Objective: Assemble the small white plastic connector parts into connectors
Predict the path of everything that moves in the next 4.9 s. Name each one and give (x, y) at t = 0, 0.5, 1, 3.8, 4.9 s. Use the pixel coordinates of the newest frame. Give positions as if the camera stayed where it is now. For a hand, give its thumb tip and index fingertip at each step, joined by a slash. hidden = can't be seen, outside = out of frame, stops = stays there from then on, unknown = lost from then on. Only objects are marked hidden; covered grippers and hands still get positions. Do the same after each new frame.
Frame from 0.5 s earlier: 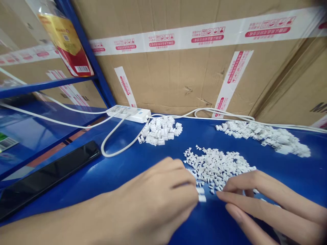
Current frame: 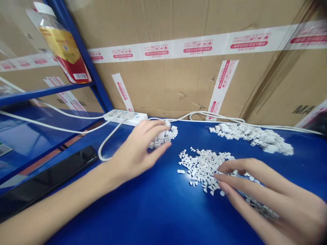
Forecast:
assembled white plastic connector: (185, 165) (178, 144) stops
left hand: (170, 144)/(171, 131) (185, 177)/(188, 172) (180, 173)/(186, 180) (191, 195)/(203, 199) (203, 220)/(204, 207)
right hand: (229, 187)/(217, 181) (249, 144)/(249, 139) (257, 144)/(257, 139) (223, 204)/(204, 192) (220, 213)/(207, 212)

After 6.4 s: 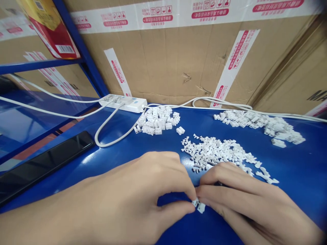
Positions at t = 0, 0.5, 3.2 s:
left hand: (192, 205)/(198, 212) (191, 202)/(198, 220) (187, 159)/(196, 145)
right hand: (210, 196)/(200, 206) (207, 195)/(189, 195) (263, 137)/(259, 132)

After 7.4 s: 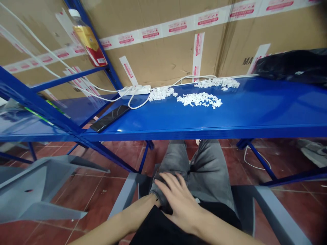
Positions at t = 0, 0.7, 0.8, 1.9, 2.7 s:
left hand: (168, 214)/(170, 204) (162, 190)/(161, 190) (161, 191)/(160, 190) (164, 205)/(163, 202) (167, 201)/(168, 191)
right hand: (160, 208)/(156, 182) (163, 196)/(163, 179) (164, 195)/(164, 179) (162, 185)/(165, 179) (185, 179)/(184, 172)

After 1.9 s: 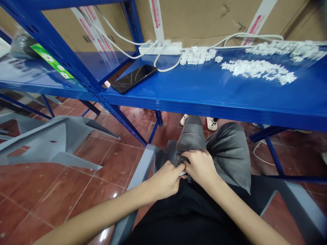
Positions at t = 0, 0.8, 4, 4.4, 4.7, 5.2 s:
white charger with cable: (183, 174) (182, 170) hidden hidden (182, 163) (182, 164)
left hand: (186, 180)/(184, 177) (189, 178)/(189, 168) unknown
right hand: (182, 161)/(185, 157) (216, 162)/(213, 154) (197, 159)/(197, 147) (192, 162)/(192, 150) (191, 158)/(192, 148) (180, 160)/(180, 147)

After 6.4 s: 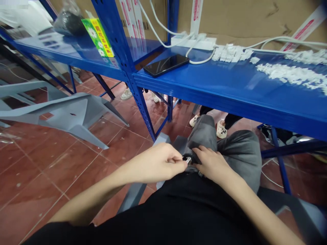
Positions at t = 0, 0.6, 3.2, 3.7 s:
white charger with cable: (188, 161) (184, 168) (229, 156) (251, 182)
left hand: (183, 164)/(166, 165) (177, 171)/(145, 184) (241, 131)/(237, 162) (245, 137)/(252, 169)
right hand: (192, 161)/(193, 152) (181, 163)/(178, 149) (220, 144)/(203, 144) (226, 168)/(210, 175)

